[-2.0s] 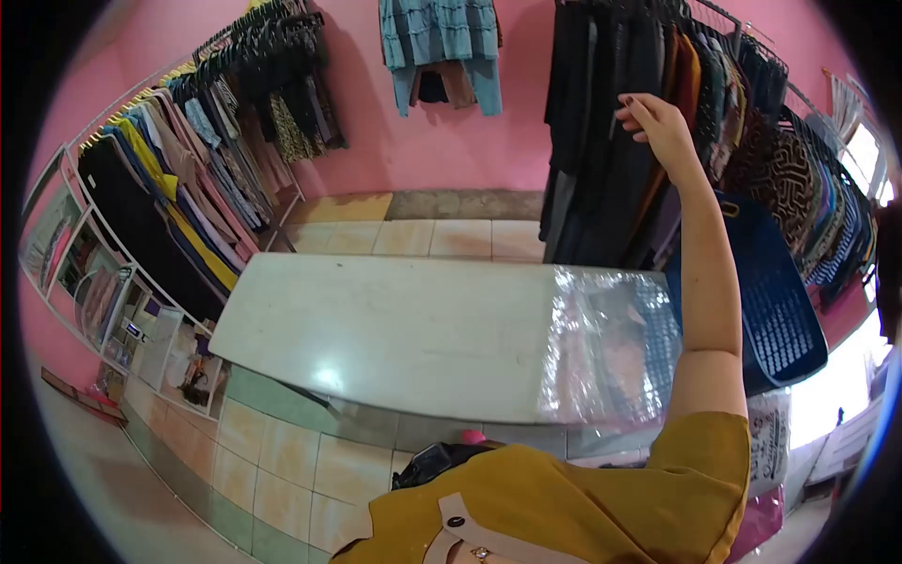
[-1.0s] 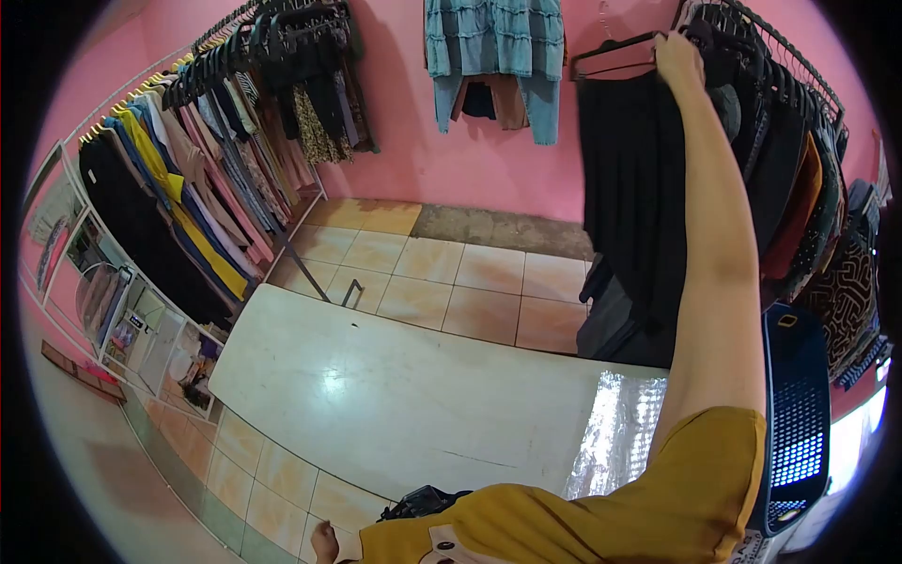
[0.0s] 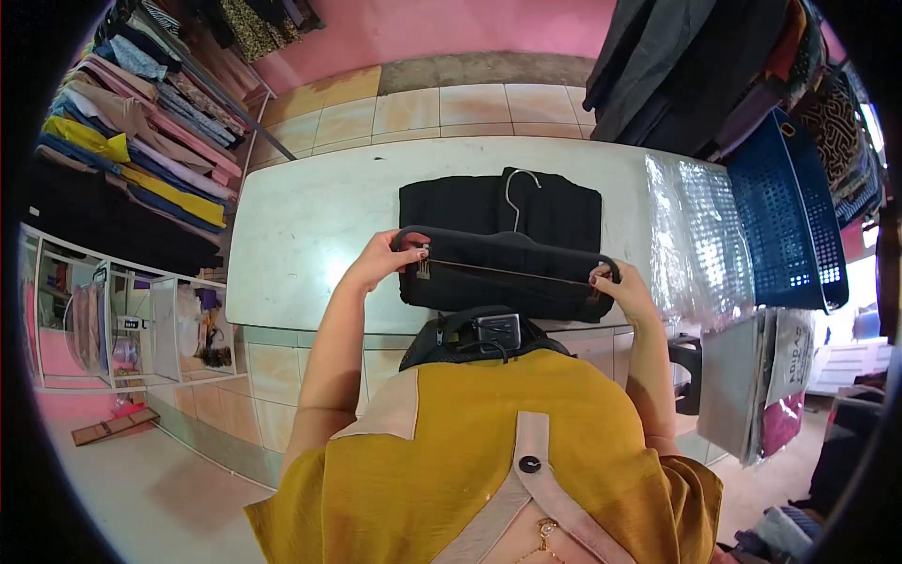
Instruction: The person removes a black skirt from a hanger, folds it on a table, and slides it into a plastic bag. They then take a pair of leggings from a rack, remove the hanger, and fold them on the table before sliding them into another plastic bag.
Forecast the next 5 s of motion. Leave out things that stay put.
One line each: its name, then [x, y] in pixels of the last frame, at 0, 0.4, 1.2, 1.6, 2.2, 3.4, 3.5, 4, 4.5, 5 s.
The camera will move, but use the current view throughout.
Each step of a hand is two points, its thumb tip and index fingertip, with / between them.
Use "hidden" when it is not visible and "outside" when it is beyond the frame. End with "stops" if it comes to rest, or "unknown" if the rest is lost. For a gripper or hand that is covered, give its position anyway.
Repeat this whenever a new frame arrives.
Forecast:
black skirt: [500, 233] [496, 223] [496, 223] [496, 223] [496, 223] [496, 216] [479, 218] [462, 229] [458, 229] [453, 216]
black clip hanger: [507, 247] [516, 252] outside hidden hidden hidden hidden hidden hidden hidden
left hand: [423, 254]/[423, 243] [421, 263]/[417, 256] outside unknown
right hand: [592, 285]/[592, 278] [615, 281]/[616, 278] [551, 214]/[561, 188] unknown

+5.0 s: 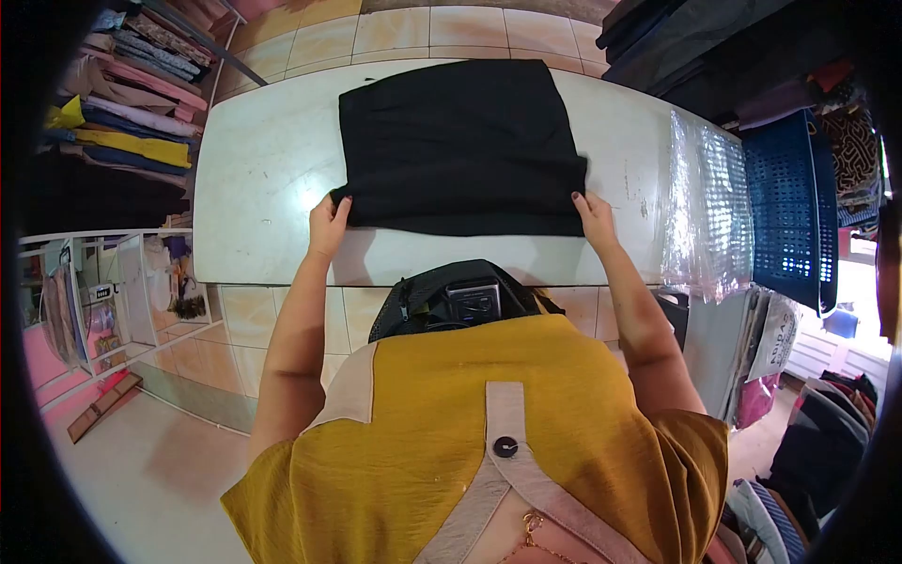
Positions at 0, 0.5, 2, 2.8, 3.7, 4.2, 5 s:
black skirt: [459, 149] [458, 159] [459, 157] [457, 153] [451, 160] [458, 173] [458, 169]
left hand: [347, 202]/[351, 195] [357, 199]/[347, 176] [391, 223]/[411, 202] [396, 218]/[407, 195] [402, 209]/[407, 183] [394, 190]/[397, 147] [396, 190]/[390, 153]
right hand: [571, 204]/[570, 202] [571, 189]/[578, 171] [524, 214]/[519, 204] [527, 221]/[534, 184] [488, 105]/[477, 97] [507, 158]/[488, 150] [530, 156]/[542, 123]

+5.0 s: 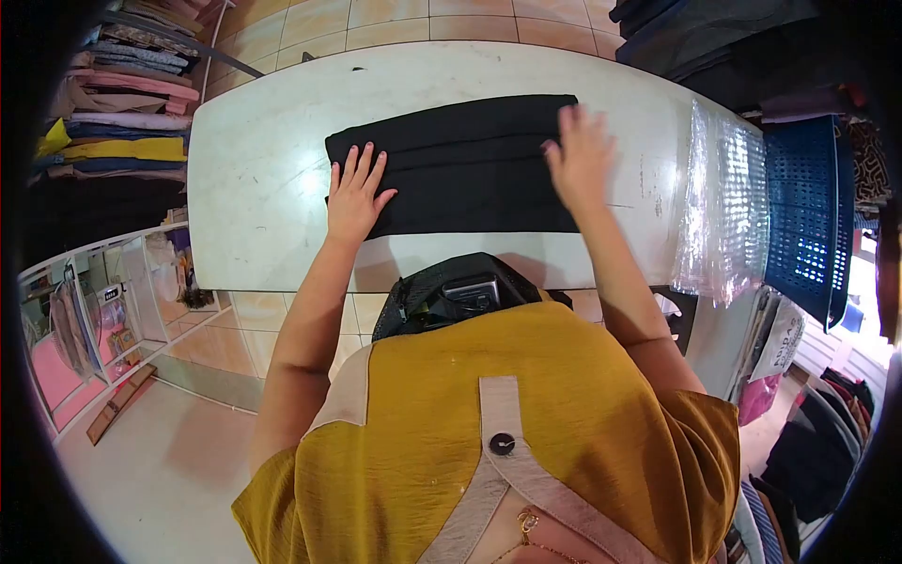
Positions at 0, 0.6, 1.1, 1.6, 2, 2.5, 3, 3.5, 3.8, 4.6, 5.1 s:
black skirt: [458, 166] [465, 166] [479, 140] [485, 151] [493, 149] [489, 152] [484, 144] [486, 146] [489, 142] [485, 142] [595, 168]
right hand: [537, 154]/[551, 117] [566, 188]/[569, 170] [529, 157]/[525, 127] [529, 221]/[506, 180] [523, 217]/[505, 178] [523, 200]/[509, 179] [532, 173]/[534, 177] [533, 114]/[547, 110] [525, 114]/[556, 82] [502, 155]/[531, 112] [702, 192]/[710, 185]

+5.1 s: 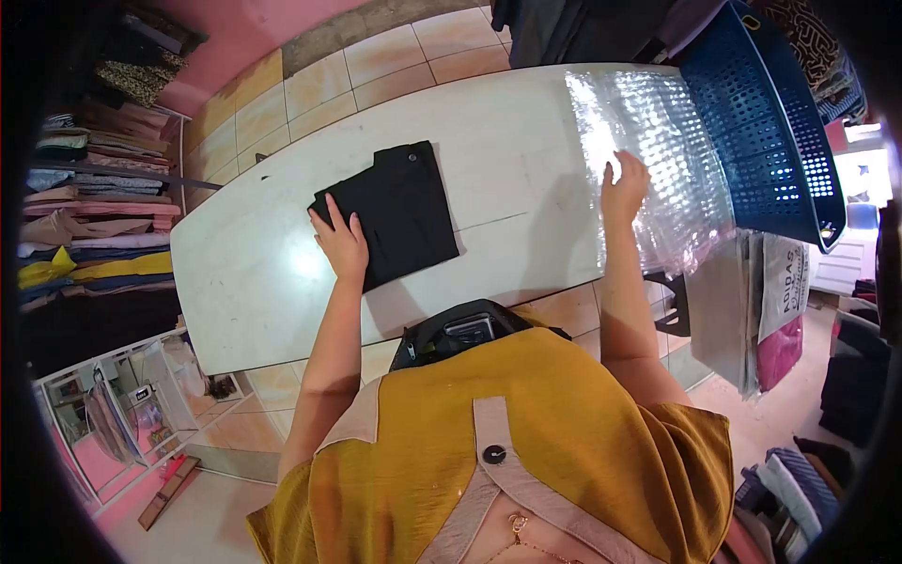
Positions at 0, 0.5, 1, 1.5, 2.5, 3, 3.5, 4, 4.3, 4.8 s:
black skirt: [392, 216] [392, 216] [392, 216] [392, 216] [392, 216] [392, 216] [392, 216] [474, 191] [473, 189] [460, 191]
clear plastic bag: [651, 166] [651, 168] [663, 166] [489, 189] [282, 280] [310, 269] [286, 269] [263, 278] [265, 279] [291, 280]
left hand: [355, 213]/[329, 193] [447, 194]/[421, 169] [420, 206]/[402, 187] [393, 236]/[357, 209] [250, 309]/[238, 290] [237, 250]/[220, 235] [274, 285]/[260, 260] [311, 281]/[301, 274] [300, 279]/[298, 276] [284, 281]/[279, 266]
right hand: [602, 164]/[608, 153] [640, 162]/[644, 160] [624, 160]/[630, 159] [457, 264]/[442, 263] [358, 301]/[340, 275] unknown

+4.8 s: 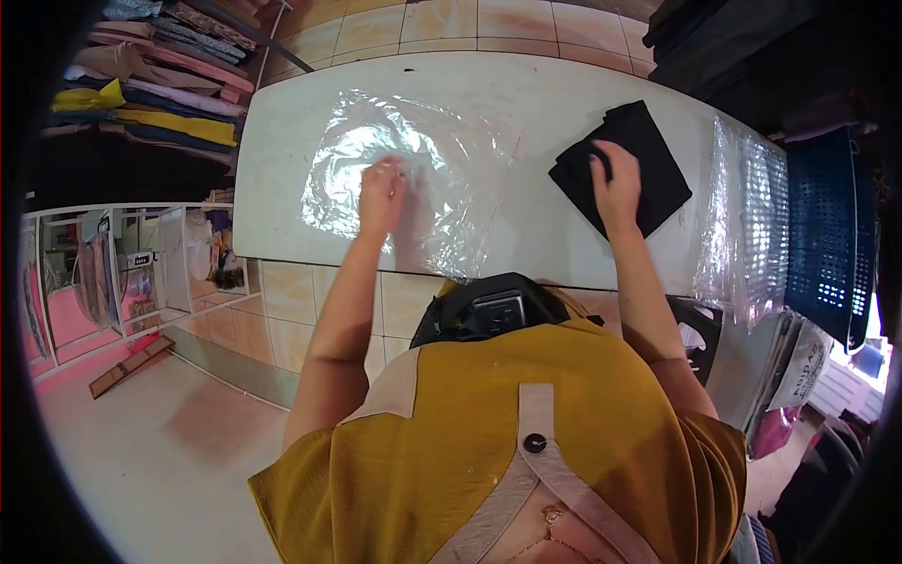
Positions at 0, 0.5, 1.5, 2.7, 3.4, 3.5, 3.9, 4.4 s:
black skirt: [623, 169] [621, 172] [621, 172] [621, 172] [622, 169] [616, 159] [613, 183] [613, 193]
clear plastic bag: [409, 180] [417, 171] [437, 88] [392, 174] [373, 158] [373, 154] [378, 165] [388, 167]
left hand: [397, 178]/[398, 161] [346, 124]/[340, 119] [366, 122]/[379, 115] [337, 145]/[326, 123] [396, 181]/[390, 156] [402, 189]/[396, 163] [407, 200]/[405, 196] [442, 180]/[441, 170]
right hand: [592, 159]/[596, 145] [521, 121]/[526, 117] [483, 201]/[481, 194] [453, 219]/[456, 181] [587, 145]/[625, 130] [577, 162]/[603, 130] [606, 216]/[604, 192] [641, 218]/[646, 196]

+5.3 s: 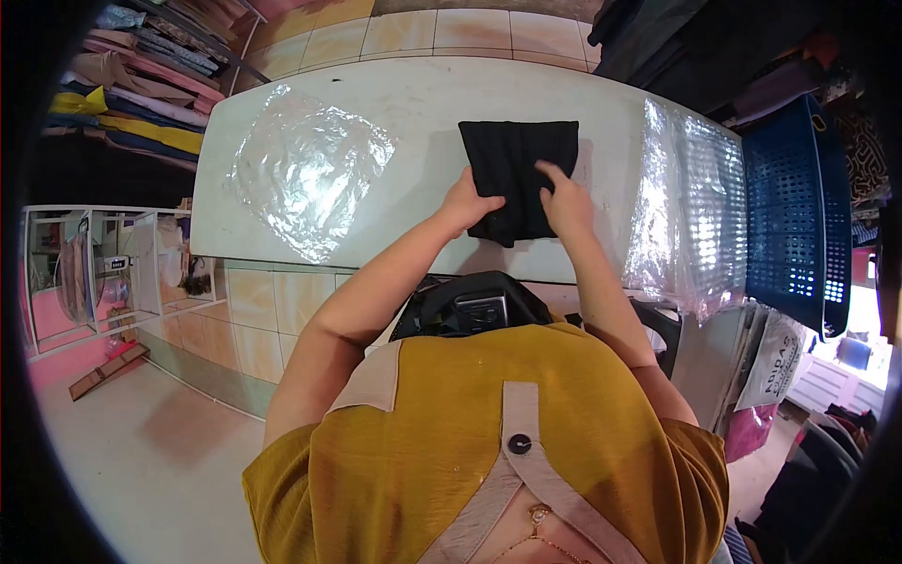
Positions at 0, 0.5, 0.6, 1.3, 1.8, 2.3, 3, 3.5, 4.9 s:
black skirt: [519, 179] [511, 163] [514, 163] [440, 181] [336, 205] [318, 201] [306, 191] [310, 208] [299, 144]
clear plastic bag: [310, 172] [310, 172] [310, 172] [296, 170] [272, 174] [255, 173] [287, 173] [308, 167] [300, 153]
left hand: [504, 196]/[489, 174] [473, 154]/[509, 186] [470, 167]/[501, 190] [326, 213]/[330, 194] [296, 200]/[308, 188] [286, 194]/[300, 180] [274, 224]/[248, 206] [295, 245]/[297, 228] [294, 248]/[298, 229]
right hand: [540, 189]/[541, 170] [488, 213]/[519, 170] [500, 211]/[520, 170] [473, 214]/[461, 181] [365, 232]/[356, 209] [333, 232]/[327, 208] [319, 225]/[324, 194] [329, 262]/[308, 224] [315, 199]/[300, 169]

